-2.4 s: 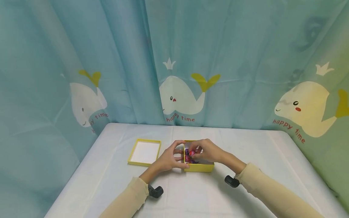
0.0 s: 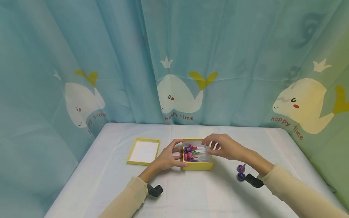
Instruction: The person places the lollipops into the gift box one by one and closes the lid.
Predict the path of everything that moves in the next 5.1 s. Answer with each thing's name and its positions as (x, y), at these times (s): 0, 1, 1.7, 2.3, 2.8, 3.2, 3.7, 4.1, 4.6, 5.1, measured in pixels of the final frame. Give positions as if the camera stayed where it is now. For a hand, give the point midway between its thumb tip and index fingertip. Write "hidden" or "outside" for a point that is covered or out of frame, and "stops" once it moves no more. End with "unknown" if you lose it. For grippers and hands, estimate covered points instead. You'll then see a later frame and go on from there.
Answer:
purple lollipop: (241, 169) (241, 169) (241, 169) (241, 169) (242, 169) (242, 160) (236, 149) (226, 141) (211, 138) (201, 139)
right hand: (204, 150) (235, 157) (240, 170) (240, 171) (240, 171) (240, 163) (235, 152) (225, 144) (210, 140) (199, 141)

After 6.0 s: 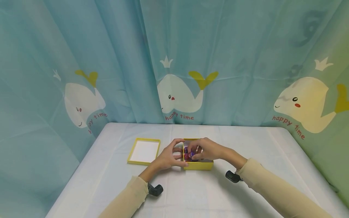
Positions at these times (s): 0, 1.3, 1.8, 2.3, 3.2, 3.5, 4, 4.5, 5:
right hand: (191, 157) (191, 162) (193, 156) (203, 150) (236, 162) (240, 168) (240, 177) stops

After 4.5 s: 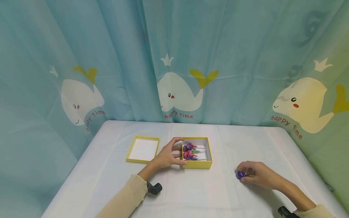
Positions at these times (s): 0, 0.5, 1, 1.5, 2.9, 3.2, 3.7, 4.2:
purple lollipop: (241, 174) (241, 175) (239, 166) (227, 146) (193, 145) (193, 147) stops
right hand: (239, 177) (239, 177) (237, 168) (226, 149) (193, 147) (192, 149) stops

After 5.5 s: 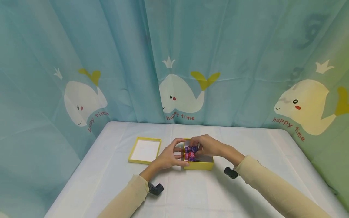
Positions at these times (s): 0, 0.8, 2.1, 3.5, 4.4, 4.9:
yellow box lid: (145, 150) (145, 150) (145, 150) (145, 151) (148, 143) (155, 130)
left hand: (187, 152) (187, 152) (158, 142) (136, 147) (139, 138) (144, 129)
right hand: (193, 151) (194, 151) (172, 144) (158, 149) (159, 141) (168, 127)

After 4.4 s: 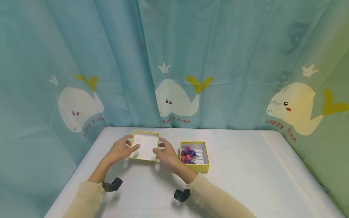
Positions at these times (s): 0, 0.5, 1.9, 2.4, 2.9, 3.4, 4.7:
yellow box lid: (145, 146) (152, 133) (174, 135) (185, 144) (194, 150) (195, 150) (194, 153)
left hand: (135, 142) (140, 132) (161, 137) (171, 148) (181, 154) (183, 154) unknown
right hand: (156, 144) (165, 130) (186, 135) (198, 148) (206, 154) (208, 155) (206, 158)

